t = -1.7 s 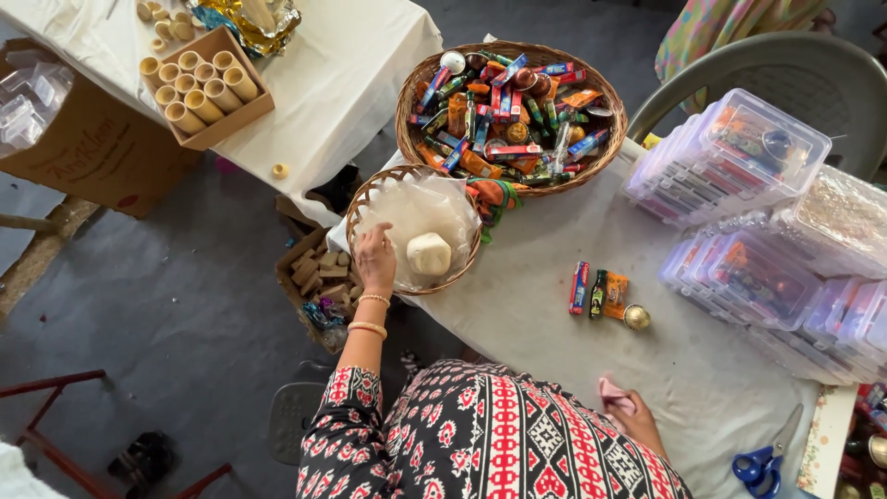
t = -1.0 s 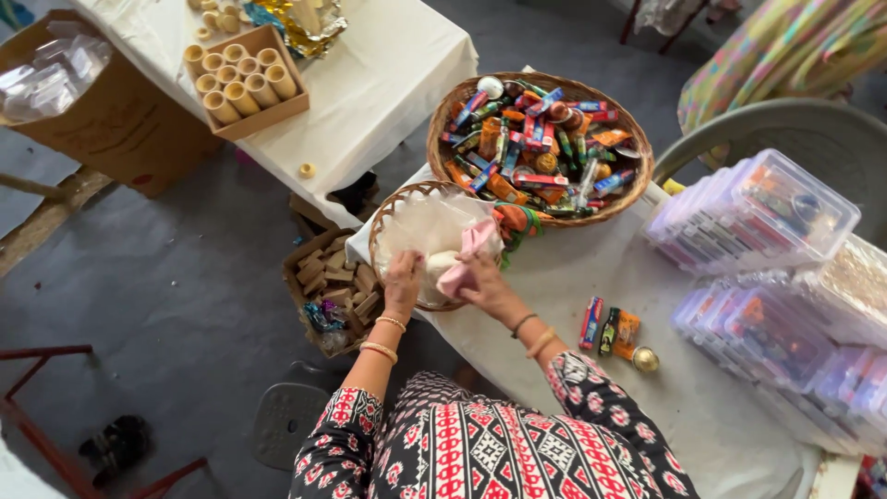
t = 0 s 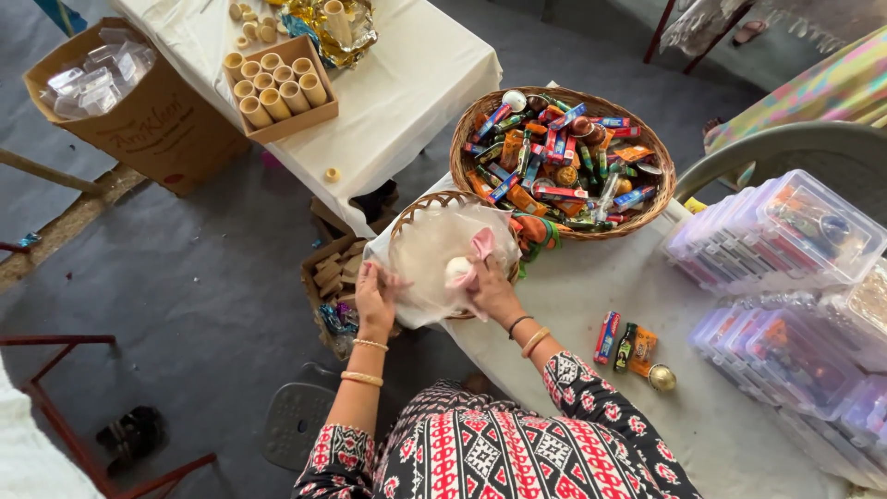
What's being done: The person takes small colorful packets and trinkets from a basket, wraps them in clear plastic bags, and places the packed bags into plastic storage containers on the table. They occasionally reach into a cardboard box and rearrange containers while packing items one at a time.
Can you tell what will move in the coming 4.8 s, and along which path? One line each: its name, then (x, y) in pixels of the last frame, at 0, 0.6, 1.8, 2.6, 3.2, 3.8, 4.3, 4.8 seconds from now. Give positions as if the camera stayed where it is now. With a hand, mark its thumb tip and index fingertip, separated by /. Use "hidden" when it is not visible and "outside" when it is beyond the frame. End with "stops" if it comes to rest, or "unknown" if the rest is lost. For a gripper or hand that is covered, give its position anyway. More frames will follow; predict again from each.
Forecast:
pink cloth: (474, 261) (551, 350) outside stops
clear plastic bag: (413, 288) (542, 324) (672, 405) (662, 395) (662, 391) (654, 395) (653, 400) (604, 383)
left hand: (373, 263)/(381, 270) (523, 292)/(519, 296) (669, 395)/(645, 378) (642, 358)/(636, 366) (645, 344)/(649, 360) (636, 354)/(642, 364) (601, 431)/(654, 379) (572, 401)/(618, 357)
right hand: (455, 292)/(469, 257) (543, 364)/(539, 351) (683, 418)/(696, 415) (682, 426)/(655, 400) (721, 432)/(663, 380) (735, 426)/(651, 378) (718, 420)/(649, 373) (661, 392)/(621, 386)

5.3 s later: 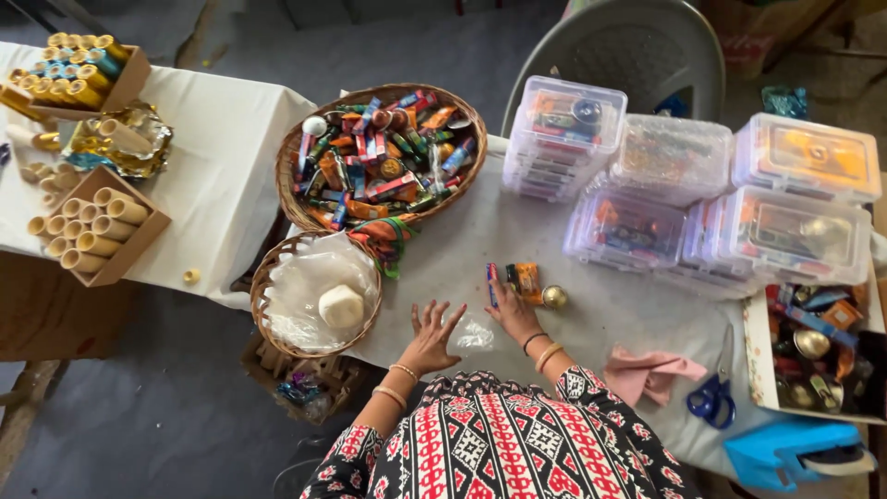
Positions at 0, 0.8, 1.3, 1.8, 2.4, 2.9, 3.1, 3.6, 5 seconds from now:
clear plastic bag: (473, 334) (488, 309) (501, 309) (479, 308) (476, 308) (475, 303) stops
red and blue toothpaste box: (492, 283) (532, 319) (491, 313) (465, 313) (450, 315) (438, 298) stops
dark green packet: (511, 276) (511, 276) (511, 276) (511, 276) (511, 276) (506, 284) (507, 282) (544, 311) (472, 308)
left hand: (460, 363)/(464, 305) (471, 334)/(481, 278) (481, 338)/(496, 282) (450, 314)/(453, 292) (450, 312)/(453, 294) stops
right hand: (488, 306)/(492, 278) (543, 343)/(547, 323) (517, 331)/(516, 315) (500, 333)/(495, 314) (493, 334)/(488, 322) (516, 301)/(522, 289) (509, 301)/(521, 276) (537, 317)/(551, 305) (482, 333)/(476, 303)

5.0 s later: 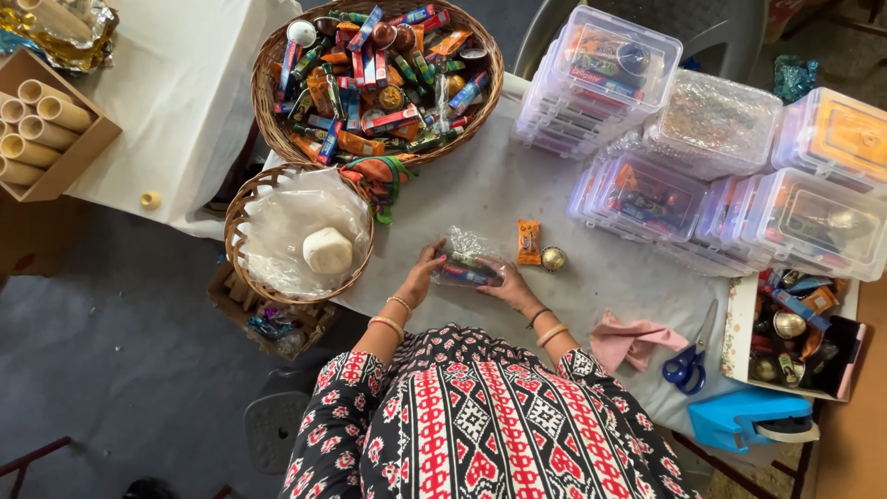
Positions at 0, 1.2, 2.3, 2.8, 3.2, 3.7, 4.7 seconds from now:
orange packet: (529, 243) (529, 243) (527, 240) (530, 268) (530, 267) (504, 256) (468, 242)
right hand: (478, 290)/(475, 259) (483, 279)/(477, 264) (520, 257)/(540, 232) (544, 267)/(541, 262) (542, 263)/(535, 259) (520, 251)/(518, 241) (509, 240)/(501, 229)

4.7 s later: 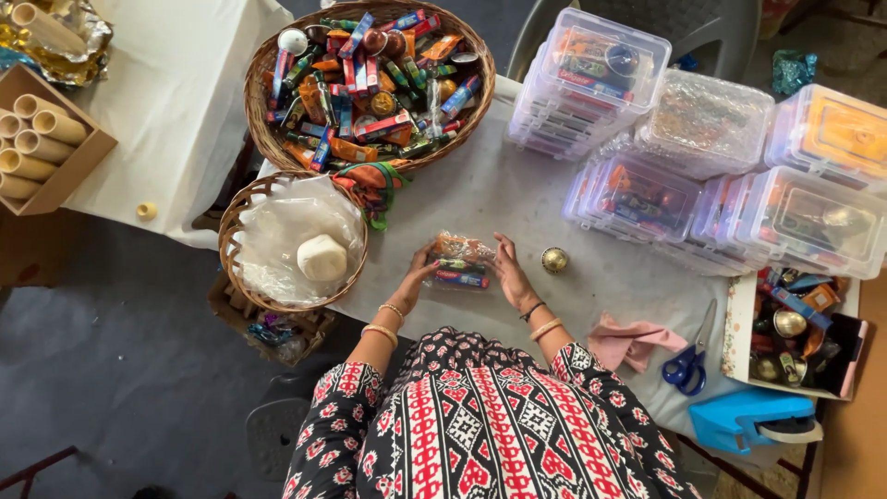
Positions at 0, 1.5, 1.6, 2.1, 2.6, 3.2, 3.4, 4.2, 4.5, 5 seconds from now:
clear plastic bag: (462, 262) (457, 262) (459, 263) (460, 259) (463, 260) (471, 248) (476, 254) (478, 270) (490, 265) (489, 269)
red and blue toothpaste box: (460, 279) (458, 278) (460, 279) (461, 275) (462, 278) hidden hidden hidden hidden (483, 283)
round golden trinket: (554, 259) (471, 255) (472, 256) (473, 249) (476, 248) hidden hidden hidden hidden hidden
left hand: (437, 265)/(435, 241) (435, 266)/(434, 242) (436, 267)/(434, 242) (438, 269)/(435, 242) (440, 280)/(434, 243) (497, 274)/(500, 237) (497, 277)/(500, 241) (494, 286)/(500, 250) (500, 279)/(509, 245) (563, 318)/(594, 299)
right hand: (505, 245)/(497, 234) (487, 256)/(487, 254) (480, 257)/(489, 250) (475, 257)/(498, 245) (501, 270)/(518, 255) (533, 346)/(542, 335) (539, 364)/(550, 354) (535, 365)/(543, 360) (541, 365)/(547, 354) (562, 411)/(552, 401)

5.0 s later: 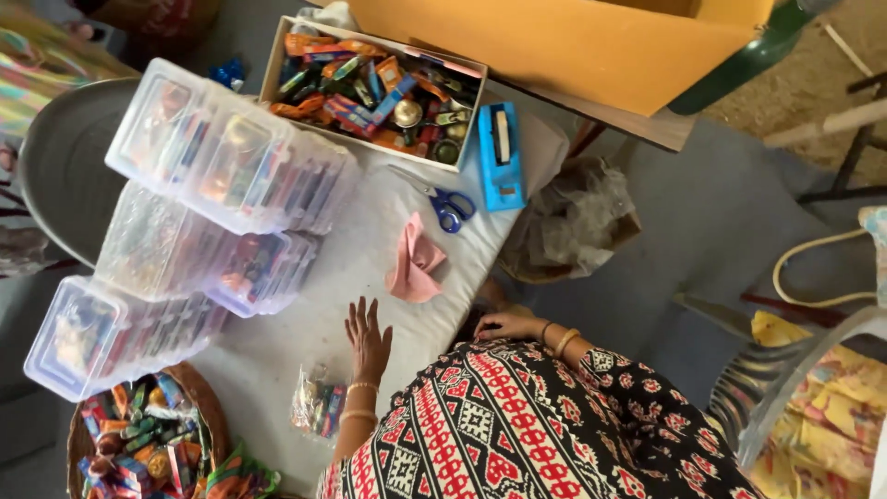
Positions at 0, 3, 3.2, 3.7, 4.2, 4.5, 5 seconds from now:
pink cloth: (414, 261) (414, 261) (414, 261) (430, 237) (410, 250) (368, 285) (364, 337)
clear plastic container with hinged lid: hidden (501, 3) (410, 222) (358, 366) (352, 373) (355, 374) (378, 373)
left hand: (390, 326)/(373, 298) (411, 288)/(388, 268) (380, 306)/(367, 281) (350, 385)/(333, 371) (345, 389)/(319, 382) (347, 387)/(301, 382) (384, 380)/(339, 360)
right hand: (480, 340)/(476, 340) (525, 124)/(518, 123) (436, 214)/(427, 198) (410, 220)/(415, 197) (417, 276)/(399, 261) (361, 286)/(351, 280) (336, 342)/(352, 338)

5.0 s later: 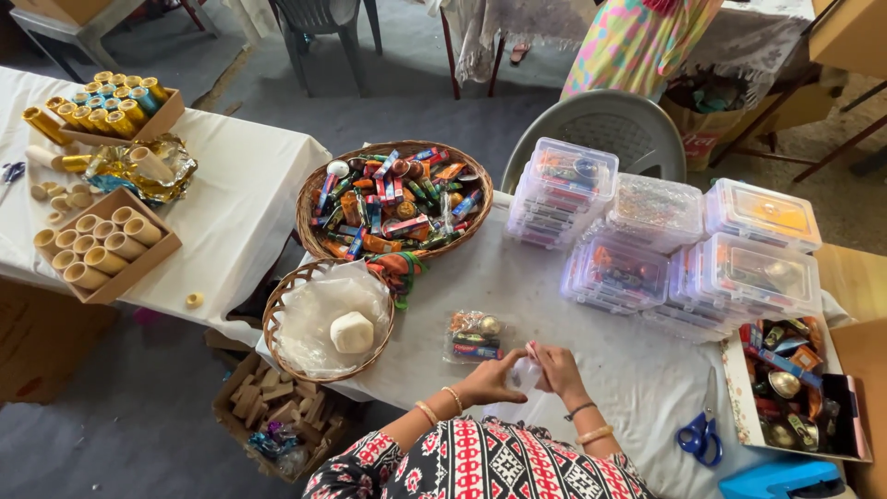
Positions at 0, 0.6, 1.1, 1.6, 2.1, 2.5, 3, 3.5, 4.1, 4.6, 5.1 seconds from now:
pink cloth: (539, 366) (561, 378) (560, 370) (559, 363) (531, 368) (582, 384) (504, 372) (542, 357) (525, 363) (497, 382) (578, 337)
clear plastic container with hinged lid: (517, 388) (531, 357) (537, 375) (547, 372) (511, 349) (534, 352) (509, 344) (527, 355) (536, 380) (508, 340) (525, 326)
left hand: (524, 400)/(528, 352) (521, 340)/(515, 303) (552, 358)/(527, 307) (560, 377)/(548, 312) (507, 341)/(508, 293) (503, 340)/(506, 304) (493, 330)/(521, 333) (500, 337)/(526, 341) (507, 345)/(525, 333) (475, 317)/(501, 318) (485, 325)/(490, 314)
right hand: (535, 343)/(533, 354) (577, 346)/(546, 335) (543, 351)/(526, 338) (562, 348)/(539, 333) (531, 353)/(517, 347) (579, 343)/(553, 338) (500, 377)/(509, 344) (527, 369)/(531, 345) (526, 372)/(518, 352) (494, 389)/(492, 379) (582, 332)/(568, 333)

